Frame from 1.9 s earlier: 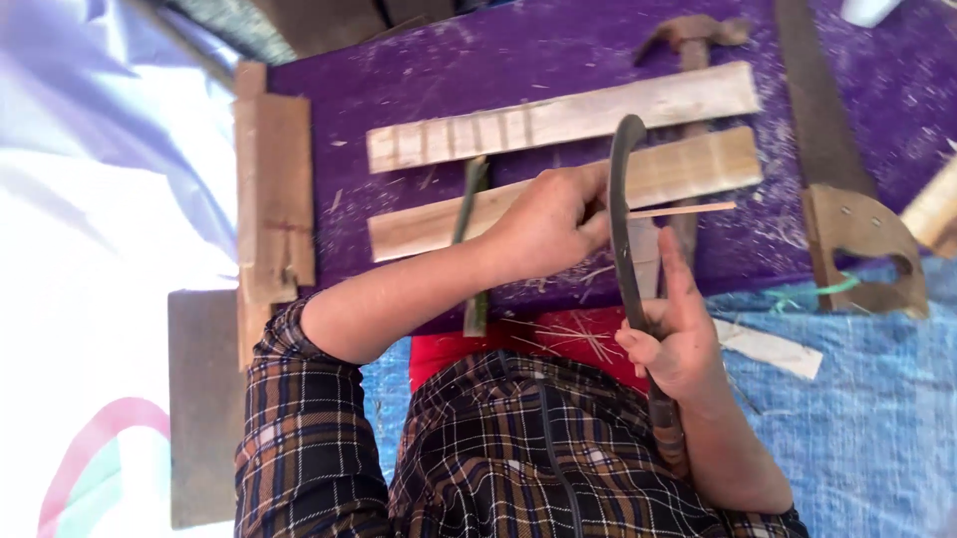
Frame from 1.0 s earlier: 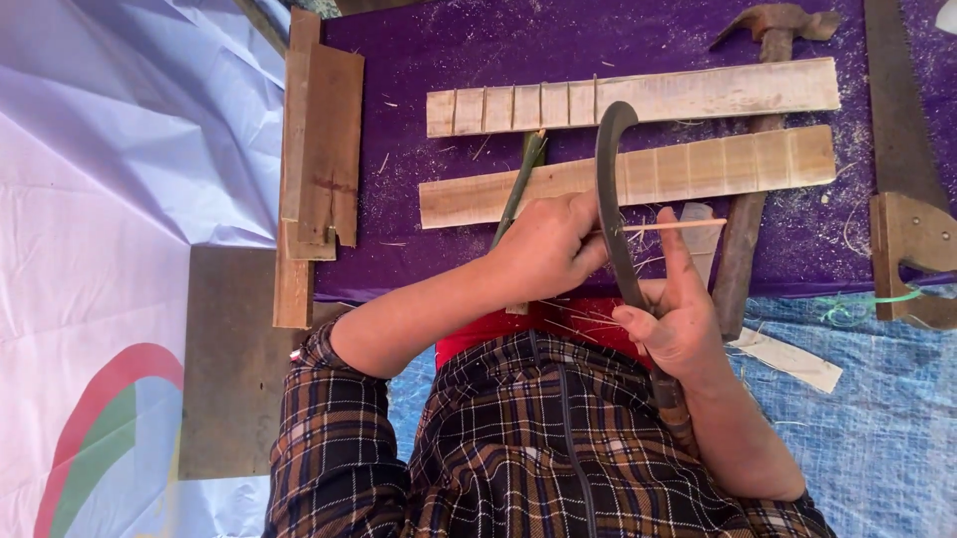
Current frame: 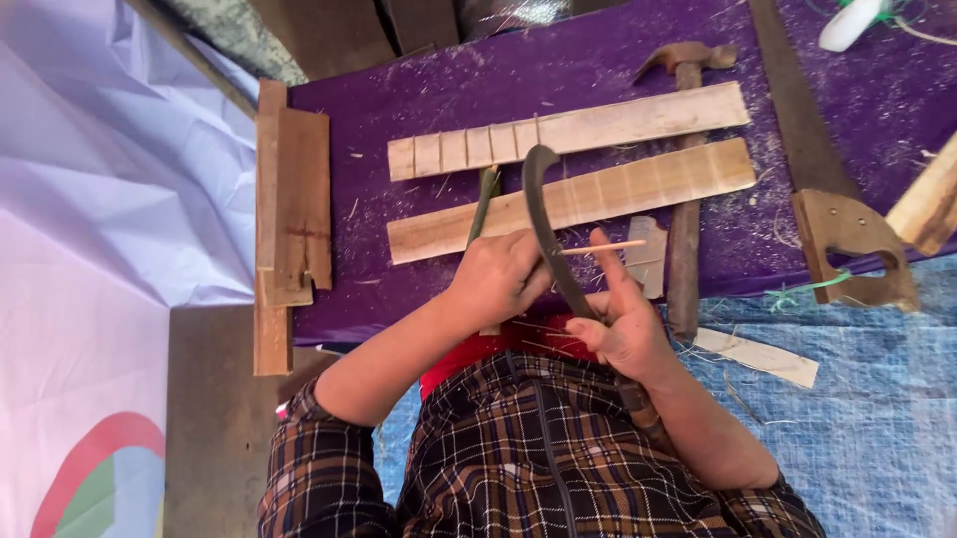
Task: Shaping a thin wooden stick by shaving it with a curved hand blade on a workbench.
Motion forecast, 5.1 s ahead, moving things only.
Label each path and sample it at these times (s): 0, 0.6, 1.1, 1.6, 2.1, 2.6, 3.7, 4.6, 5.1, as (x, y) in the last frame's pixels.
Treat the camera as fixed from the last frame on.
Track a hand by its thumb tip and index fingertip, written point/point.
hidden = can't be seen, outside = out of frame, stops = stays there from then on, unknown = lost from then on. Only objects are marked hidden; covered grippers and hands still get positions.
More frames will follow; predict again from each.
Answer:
curved sickle blade with wooden handle: (580, 306) (565, 315) (551, 314) (552, 318) (544, 322) (565, 236) (411, 328) (375, 368) (375, 368)
thin bamboo stick: (586, 250) (568, 209) (564, 248) (549, 214) (521, 210) (495, 207) (506, 221) (482, 224) (490, 233)
left hand: (549, 263)/(539, 262) (536, 236)/(521, 226) (527, 270)/(516, 264) (506, 234)/(502, 238) (502, 235)/(500, 230) (479, 247)/(503, 235) (484, 268)/(505, 247) (456, 253)/(478, 260) (464, 256)/(480, 265)
right hand: (564, 331)/(598, 237) (562, 335)/(593, 240) (554, 335)/(582, 242) (554, 344)/(582, 248) (548, 343)/(571, 244) (543, 162)/(546, 115) (397, 294)/(365, 287) (498, 229)/(487, 200) (494, 212)/(500, 211)

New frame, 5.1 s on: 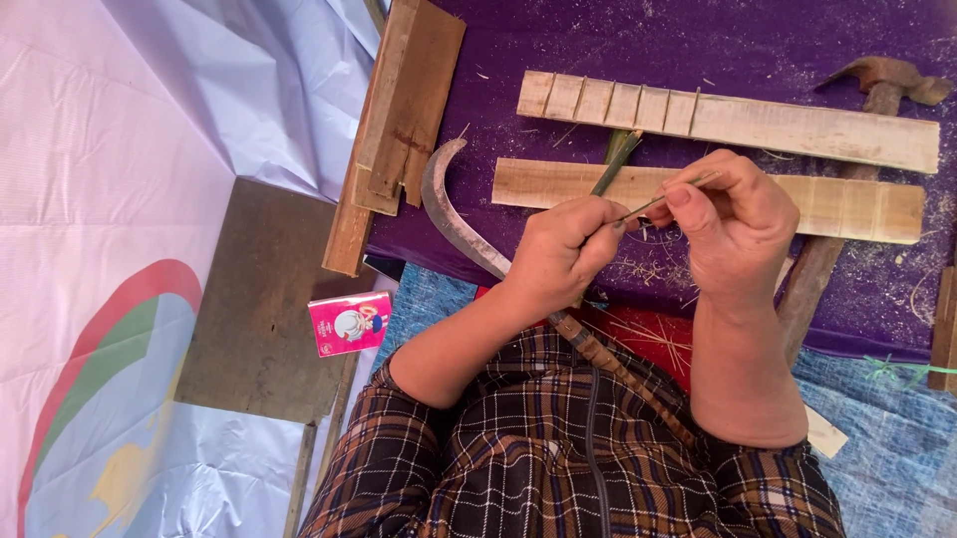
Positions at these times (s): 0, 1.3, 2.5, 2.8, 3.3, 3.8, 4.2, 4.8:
thin bamboo stick: (650, 205) (618, 206) (598, 194) (590, 198) (596, 179) (604, 183) (602, 185) (617, 189)
thin bamboo stick: hidden hidden hidden hidden (596, 184) (605, 189) (602, 191) (617, 195)
left hand: (608, 220)/(620, 235) (601, 204)/(615, 210) (601, 194)/(607, 166) (597, 205)/(593, 183) (555, 173)/(562, 166) (558, 175)/(576, 197) (537, 169)/(568, 200) (568, 189)/(568, 205)
right hand: (669, 184)/(672, 185) (626, 203)/(626, 207) (635, 170)/(634, 180) (616, 183)/(624, 194) (610, 194)/(617, 167) (624, 185)/(625, 169) (620, 187)/(620, 175) (626, 189)/(628, 175)

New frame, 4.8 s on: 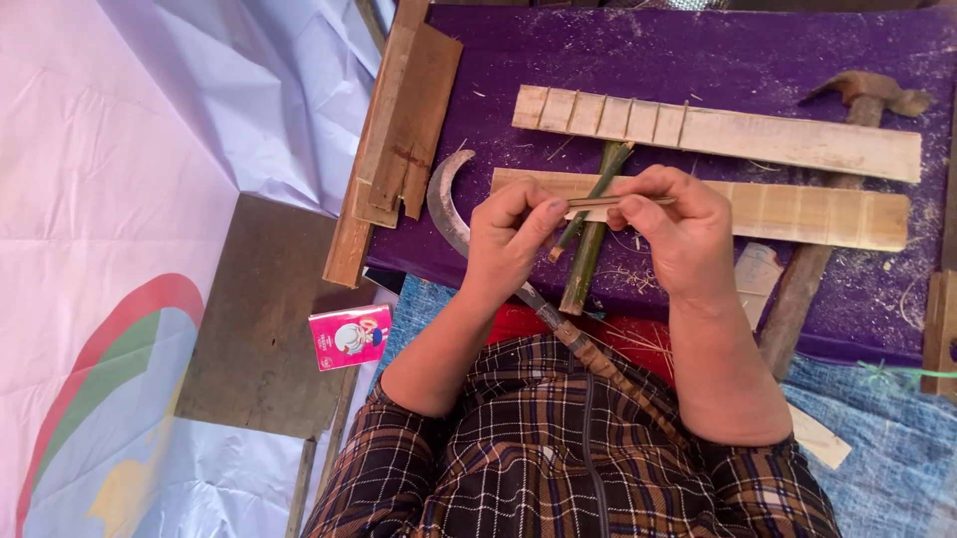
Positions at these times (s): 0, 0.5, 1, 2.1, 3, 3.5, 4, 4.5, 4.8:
curved sickle blade with wooden handle: (541, 309) (541, 309) (522, 284) (714, 288) (734, 326) (740, 326) (723, 318) (708, 313) (709, 311)
thin bamboo stick: (606, 200) (562, 222) (472, 190) (608, 194) (782, 210) (768, 201) (755, 193) hidden hidden
left hand: (559, 200)/(560, 216) (555, 230)/(581, 199) (460, 200)/(475, 199) (606, 201)/(605, 205) (765, 214)/(741, 211) (745, 232)/(729, 224) (724, 209)/(720, 214) (716, 171)/(716, 176) (698, 225)/(694, 223)
right hand: (614, 200)/(616, 187) (559, 236)/(568, 222) (513, 283)/(519, 231) (689, 360)/(681, 277) (725, 383)/(765, 284) (726, 371)/(816, 261) (711, 378)/(804, 261) (703, 369)/(788, 257) (696, 378)/(793, 261)

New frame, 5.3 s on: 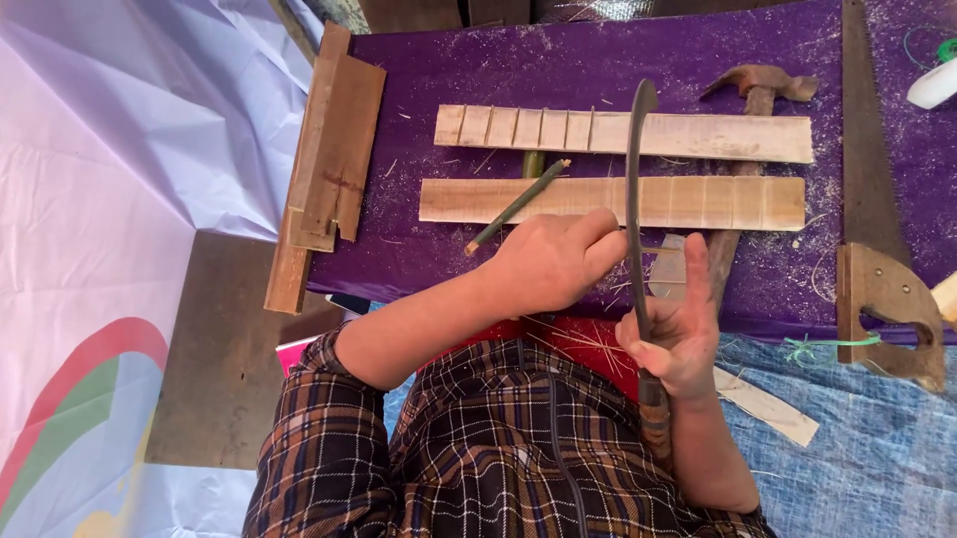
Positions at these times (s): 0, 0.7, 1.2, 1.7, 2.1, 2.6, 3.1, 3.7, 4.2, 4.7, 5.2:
curved sickle blade with wooden handle: (640, 299) (619, 296) (601, 307) (720, 299) (695, 322) (631, 304) (630, 298) (605, 302) (595, 309) (585, 311) (587, 316)
thin bamboo stick: hidden (629, 274) (597, 163) (615, 269) (645, 267) (625, 270) (587, 246) (565, 249) (544, 232) (532, 226) (520, 229)
thin bamboo stick: hidden hidden hidden hidden (627, 261) (602, 250) (580, 240) hidden hidden hidden hidden
left hand: (600, 229)/(600, 233) (602, 265)/(600, 271) (575, 159)/(582, 175) (603, 279)/(606, 297) (638, 267)/(650, 276) (613, 258)/(621, 270) (602, 249)/(607, 245) (587, 250)/(590, 257) (560, 232)/(556, 237) (553, 222)/(542, 233) (568, 267)/(562, 278)
right hand: (623, 352)/(695, 239) (610, 349)/(682, 238) (598, 358)/(665, 247) (703, 320)/(768, 221) (676, 392)/(696, 239) (617, 323)/(644, 255) (616, 347)/(644, 231) (589, 337)/(610, 249) (580, 344)/(608, 250) (575, 348)/(599, 256) (575, 353)/(591, 264)

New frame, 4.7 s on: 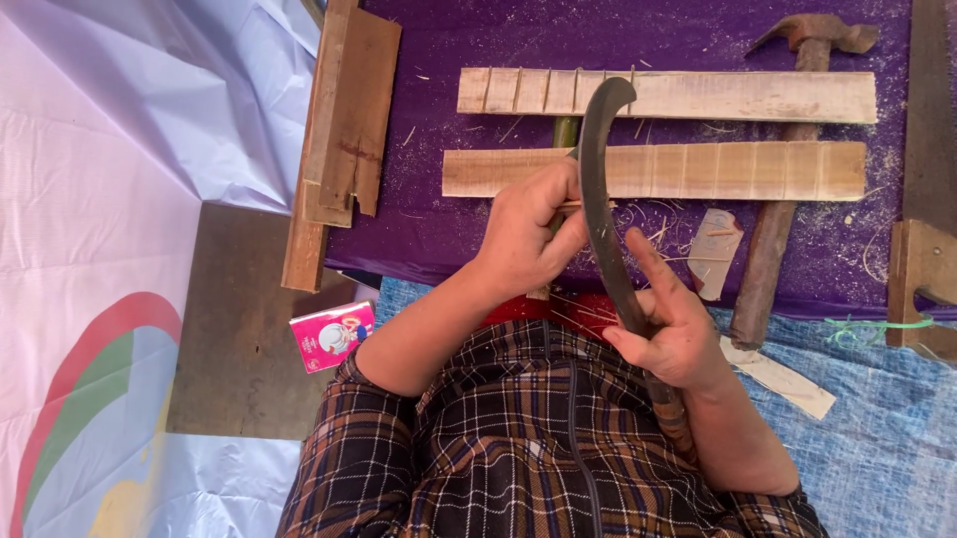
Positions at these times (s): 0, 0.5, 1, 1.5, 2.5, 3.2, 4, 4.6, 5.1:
curved sickle blade with wooden handle: (621, 296) (622, 300) (606, 300) (666, 273) (732, 274) (873, 320) (790, 346) (904, 366) (764, 345)
thin bamboo stick: (573, 208) (559, 211) (545, 214) hidden hidden hidden (629, 245) (799, 165) (835, 166)
thin bamboo stick: hidden hidden hidden hidden hidden hidden (620, 241) (788, 152) (840, 137)
left hand: (598, 204)/(583, 215) (610, 252)/(603, 263) (573, 217)/(580, 225) (598, 260)/(603, 281) (583, 271)/(574, 260) (546, 259)/(524, 237) (624, 257)/(669, 216) (799, 178)/(793, 153) (848, 147)/(840, 143)
right hand: (609, 335)/(637, 238) (607, 339)/(628, 246) (591, 340)/(609, 242) (643, 296)/(661, 191) (724, 284)/(711, 224) (887, 286)/(871, 248) (805, 366)/(783, 284) (878, 363)/(928, 321) (742, 349)/(798, 322)

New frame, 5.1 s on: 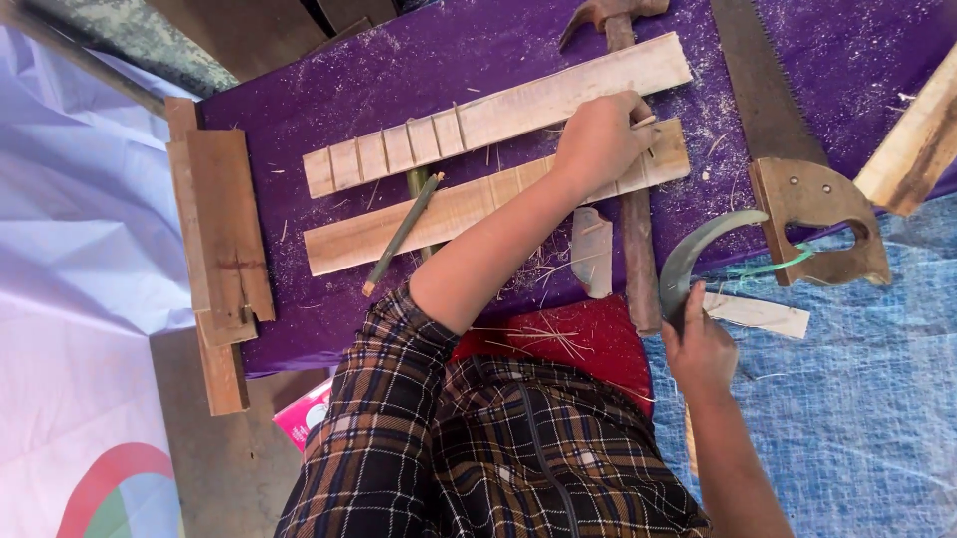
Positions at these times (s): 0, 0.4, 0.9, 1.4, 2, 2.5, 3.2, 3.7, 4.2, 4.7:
thin bamboo stick: (643, 123) (651, 147) (649, 147) hidden hidden hidden hidden hidden (619, 207) (650, 190)
left hand: (652, 130)/(647, 127) (647, 161)/(642, 155) (651, 154)/(644, 152) (628, 137)/(634, 110) (627, 138)/(637, 129) (626, 137)/(636, 134) (643, 141)/(636, 135) (650, 138)/(638, 130) (626, 193)/(644, 181) (590, 219)/(593, 192)
right hand: (665, 323)/(701, 284) (662, 323)/(711, 290) (659, 332)/(722, 294) (671, 240)/(686, 222) (644, 170)/(648, 174) (677, 169)/(677, 162) (644, 192)/(644, 181) (646, 192)/(648, 186) (607, 256)/(636, 228) (642, 218)/(657, 211)

